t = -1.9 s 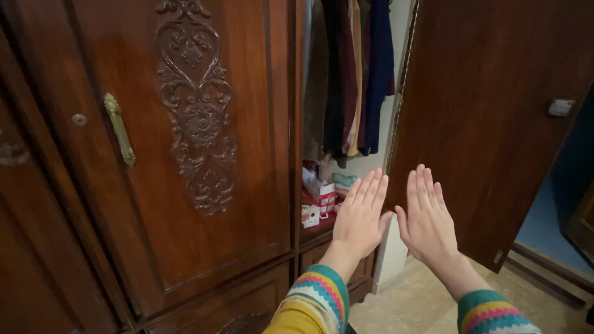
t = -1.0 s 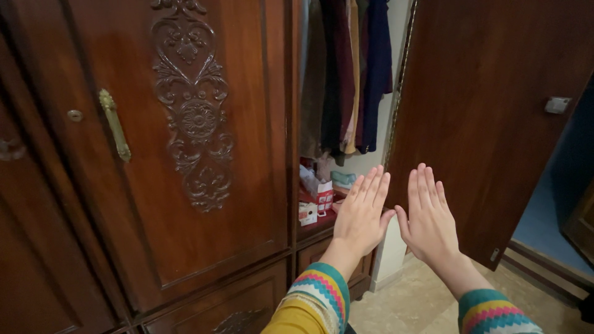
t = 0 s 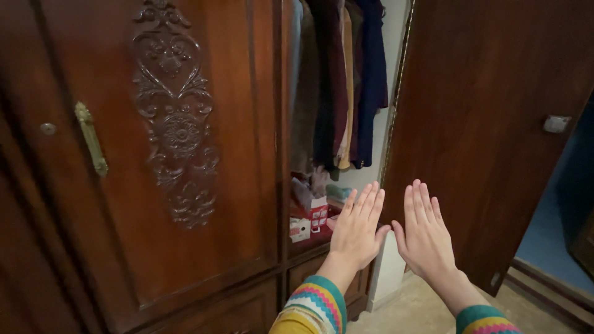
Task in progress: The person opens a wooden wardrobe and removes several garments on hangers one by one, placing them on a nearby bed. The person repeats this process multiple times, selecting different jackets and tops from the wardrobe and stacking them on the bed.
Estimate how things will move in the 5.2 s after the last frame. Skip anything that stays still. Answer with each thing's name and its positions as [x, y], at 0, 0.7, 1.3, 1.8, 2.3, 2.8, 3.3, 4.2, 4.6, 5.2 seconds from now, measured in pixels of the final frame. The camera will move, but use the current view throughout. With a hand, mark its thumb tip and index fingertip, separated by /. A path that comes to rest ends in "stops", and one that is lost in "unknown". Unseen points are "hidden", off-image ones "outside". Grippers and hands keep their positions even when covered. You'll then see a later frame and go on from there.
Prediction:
maroon blazer with crest on hanger: [384, 93] [384, 93] [384, 93] [384, 93] [384, 93] [384, 93] outside [374, 3] [380, 11] [374, 9]
navy blue blazer on hanger: [371, 83] [371, 83] [371, 83] [371, 83] [371, 83] [392, 15] [388, 5] [381, 7] [376, 12] [371, 13]
left hand: [390, 226]/[381, 189] [362, 164]/[355, 140] [360, 90]/[356, 72] [378, 60]/[382, 42] [377, 45]/[382, 29] [385, 10]/outside outside outside outside outside
right hand: [394, 221]/[412, 187] [385, 160]/[396, 136] [381, 87]/[391, 68] [380, 62]/[389, 48] [375, 45]/[371, 40] outside outside outside outside outside

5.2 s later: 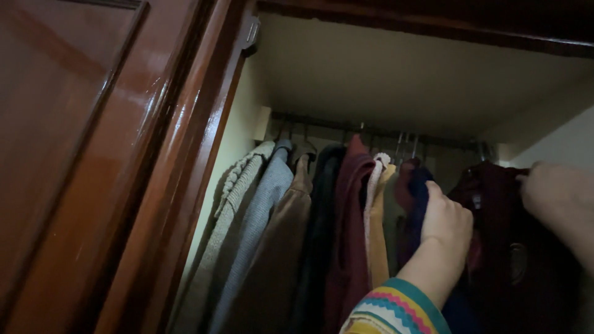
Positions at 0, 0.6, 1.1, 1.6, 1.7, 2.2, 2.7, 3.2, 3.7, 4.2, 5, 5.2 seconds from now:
maroon blazer with crest on hanger: [506, 255] [515, 265] [544, 311] outside outside outside hidden hidden hidden hidden hidden hidden
navy blue blazer on hanger: [450, 302] [453, 315] outside outside outside hidden hidden hidden hidden hidden hidden hidden
left hand: [458, 230]/[448, 221] [458, 223]/[451, 221] [467, 246]/[459, 217] [461, 316]/[453, 274] outside/[461, 282] outside unknown
right hand: [522, 175]/[540, 180] [546, 168]/[573, 181] [558, 184]/outside outside outside unknown

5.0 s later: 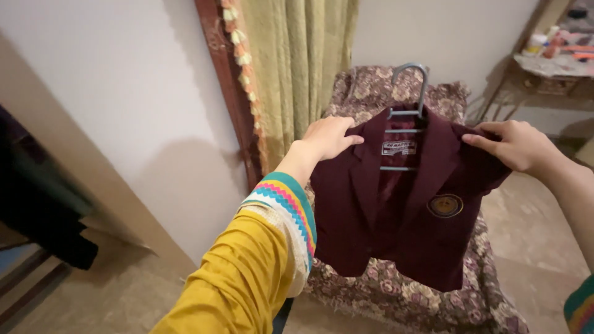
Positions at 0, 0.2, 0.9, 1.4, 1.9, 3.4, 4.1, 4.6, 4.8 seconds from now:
maroon blazer with crest on hanger: [397, 199] [402, 202] [392, 231] [437, 225] [416, 203] [416, 203] hidden hidden hidden
left hand: [362, 140]/[350, 130] [371, 154]/[362, 140] [350, 202]/[351, 199] [391, 194]/[389, 188] [391, 219]/[404, 189] [251, 216]/[213, 195] outside unknown
right hand: [467, 139]/[479, 136] [473, 159]/[484, 153] [434, 227]/[437, 222] [472, 227]/[480, 219] [454, 209]/[460, 180] [262, 220]/[247, 183] outside unknown

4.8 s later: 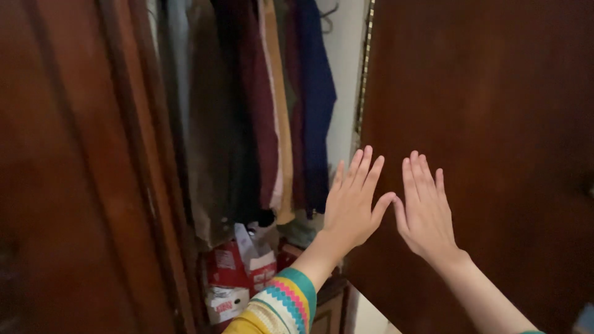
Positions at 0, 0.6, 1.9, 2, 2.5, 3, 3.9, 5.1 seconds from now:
navy blue blazer on hanger: [316, 107] [316, 107] [305, 28] [306, 24] [309, 13] [307, 14] [307, 16] [310, 26]
left hand: [392, 194]/[379, 156] [306, 122]/[301, 99] [295, 15]/outside [294, 20]/outside [290, 20]/[288, 3] stops
right hand: [396, 197]/[409, 160] [342, 117]/[345, 89] outside outside outside outside outside outside

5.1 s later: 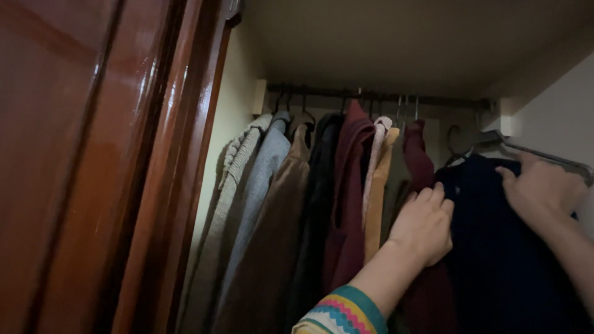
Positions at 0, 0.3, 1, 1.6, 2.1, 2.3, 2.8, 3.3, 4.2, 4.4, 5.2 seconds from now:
navy blue blazer on hanger: [501, 250] [518, 278] outside hidden hidden hidden hidden hidden hidden hidden hidden
left hand: [445, 227]/[445, 202] [444, 227]/[446, 205] [477, 284]/[470, 235] outside/[570, 300] unknown
right hand: [500, 170]/[523, 161] [526, 197]/[554, 200] outside unknown

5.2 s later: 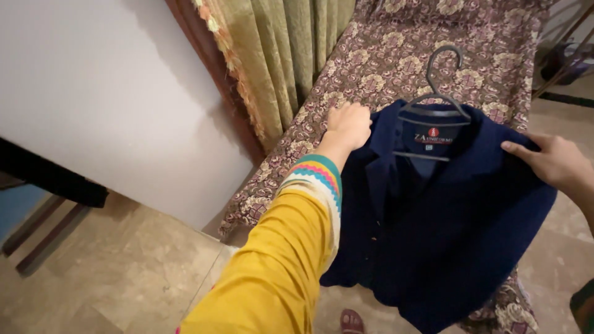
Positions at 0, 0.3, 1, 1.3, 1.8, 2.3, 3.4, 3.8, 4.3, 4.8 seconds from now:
navy blue blazer on hanger: [427, 209] [448, 204] [447, 217] [447, 217] [447, 217] [447, 217] hidden hidden hidden hidden
left hand: [368, 126]/[361, 124] [384, 104]/[384, 105] [407, 157]/[419, 121] [409, 163]/[423, 133] [423, 149]/[421, 115] [381, 122]/[358, 79] outside outside unknown
right hand: [504, 146]/[517, 143] [525, 130]/[548, 132] [510, 159]/[546, 117] [499, 156]/[526, 117] [469, 143]/[485, 98] [400, 130]/[411, 77] [23, 218]/outside outside unknown

